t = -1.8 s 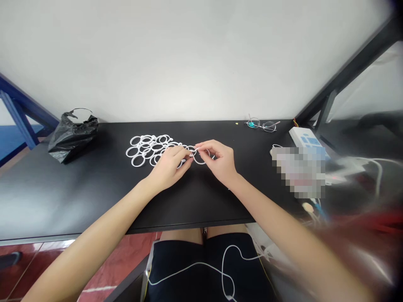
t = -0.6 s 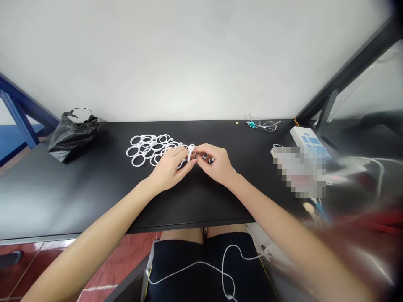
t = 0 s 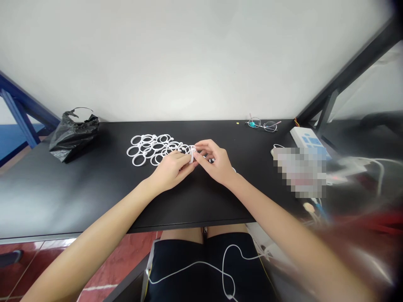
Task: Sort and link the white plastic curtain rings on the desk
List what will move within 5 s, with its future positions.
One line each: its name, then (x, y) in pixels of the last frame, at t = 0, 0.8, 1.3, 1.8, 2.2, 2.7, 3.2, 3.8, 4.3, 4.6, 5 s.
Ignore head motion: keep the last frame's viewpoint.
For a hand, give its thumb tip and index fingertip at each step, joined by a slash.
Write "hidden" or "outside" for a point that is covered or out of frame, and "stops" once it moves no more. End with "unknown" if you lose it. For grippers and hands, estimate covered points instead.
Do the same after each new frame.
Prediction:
left hand: (196, 163)/(186, 171) (196, 165)/(187, 173) (196, 163)/(187, 171) (198, 161)/(198, 157) (197, 160)/(197, 154) (194, 155)/(193, 152) (195, 156)/(194, 153) (194, 154)/(195, 155) (195, 155)/(195, 154) (196, 159)/(191, 155) (197, 162)/(187, 156)
right hand: (194, 155)/(195, 148) (193, 156)/(193, 153) (194, 152)/(194, 152) (197, 150)/(196, 151) (197, 150)/(197, 150) (196, 150)/(198, 151) (194, 152)/(198, 153) (194, 155)/(197, 155) (194, 153)/(197, 153) (194, 154)/(197, 154) (194, 153)/(196, 157)

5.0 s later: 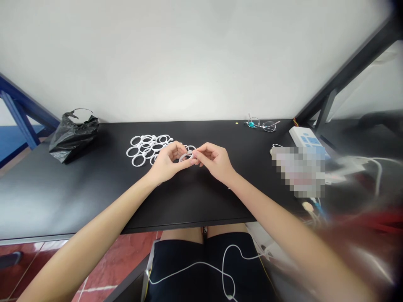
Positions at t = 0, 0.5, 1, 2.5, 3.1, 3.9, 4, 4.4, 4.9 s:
left hand: (196, 162)/(186, 156) (195, 161)/(180, 157) (196, 160)/(185, 155) (191, 163)/(190, 162) stops
right hand: (193, 153)/(195, 157) (194, 154)/(196, 157) (194, 152)/(195, 156) (202, 161)/(193, 162) (203, 160)/(192, 162) (205, 159)/(194, 160) (207, 158)/(194, 159) (204, 159)/(193, 161) (197, 158)/(193, 161)

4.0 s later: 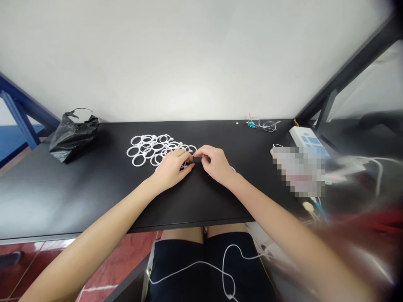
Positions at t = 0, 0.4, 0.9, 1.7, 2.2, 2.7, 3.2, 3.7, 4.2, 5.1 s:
white plastic curtain ring: hidden (202, 164) (199, 164) (194, 164) (194, 165) (196, 162) (198, 157) (205, 157) (203, 157) (196, 157)
right hand: (207, 158)/(195, 159) (204, 158)/(193, 161) (198, 158)/(193, 161) (197, 158)/(192, 159) (195, 161)/(192, 161) (196, 158)/(194, 160) (200, 156)/(200, 156) (198, 154)/(199, 155) (197, 154)/(198, 154) (196, 146)/(193, 150)

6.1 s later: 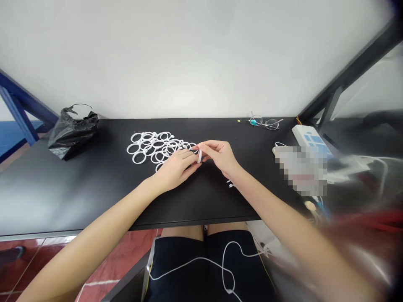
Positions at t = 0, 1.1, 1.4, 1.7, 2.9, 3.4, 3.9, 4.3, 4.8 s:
white plastic curtain ring: (200, 156) (187, 154) hidden hidden hidden hidden hidden hidden hidden
left hand: (199, 164)/(198, 167) (192, 157)/(185, 165) (192, 158)/(186, 164) (192, 158)/(187, 163) (193, 160)/(188, 163) (194, 157)/(193, 143) (196, 158)/(200, 148) (194, 156)/(197, 155) (195, 157)/(197, 156)
right hand: (198, 145)/(196, 148) (197, 158)/(193, 155) (197, 158)/(192, 156) (196, 160)/(190, 159) (199, 157)/(201, 161) (201, 145)/(206, 151) (200, 144)/(202, 151) (200, 143)/(201, 148) (199, 143)/(202, 147)

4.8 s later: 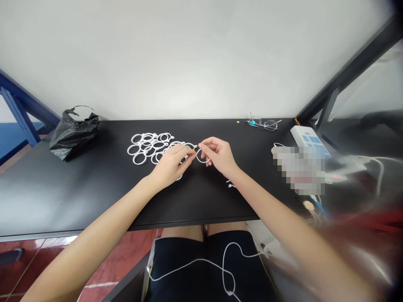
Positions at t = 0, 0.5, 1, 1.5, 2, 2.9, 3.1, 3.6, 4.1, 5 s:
white plastic curtain ring: (203, 155) (196, 147) hidden hidden hidden hidden hidden hidden hidden hidden
white plastic curtain ring: hidden (228, 171) (228, 171) (228, 171) (228, 171) (215, 158) (214, 159) (214, 159) (213, 158) (198, 138)
white plastic curtain ring: hidden (237, 181) (237, 181) (237, 181) (237, 181) (217, 166) (213, 169) (210, 167) (210, 159) (210, 159)
left hand: (194, 157)/(197, 157) (188, 151)/(188, 152) (181, 149)/(179, 152) (181, 150)/(180, 152) (205, 174)/(206, 172) (218, 162)/(220, 164) (217, 163)/(218, 162) (220, 173)/(220, 156) (213, 171)/(215, 159) (195, 133)/(198, 134)
right hand: (198, 144)/(201, 148) (202, 141)/(208, 151) (197, 156)/(209, 167) (203, 151)/(207, 158) (215, 129)/(215, 140) (228, 125)/(228, 130) (227, 124)/(228, 130) (226, 126)/(226, 132) (224, 126)/(224, 133) (198, 145)/(203, 144)

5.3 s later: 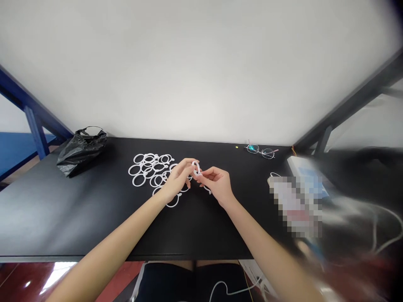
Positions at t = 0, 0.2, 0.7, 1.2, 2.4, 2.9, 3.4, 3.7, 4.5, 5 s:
white plastic curtain ring: (196, 169) (194, 172) (186, 165) hidden hidden hidden hidden hidden hidden hidden
white plastic curtain ring: (205, 184) (205, 184) (205, 184) (208, 183) (192, 174) (198, 180) hidden hidden hidden hidden
left hand: (196, 166)/(198, 164) (199, 175)/(198, 168) (194, 168)/(190, 159) (190, 171)/(185, 164) (194, 165)/(195, 167) (203, 181)/(201, 184) (201, 180)/(199, 187) (197, 181)/(194, 194) (178, 158)/(175, 165) (176, 158)/(174, 156)
right hand: (196, 178)/(201, 177) (194, 182)/(202, 180) (199, 176)/(201, 173) (200, 180)/(200, 176) (197, 180)/(198, 171) (197, 176)/(199, 178) (194, 179)/(203, 185) (196, 181)/(208, 192) (204, 170)/(200, 180) (200, 173)/(200, 182)

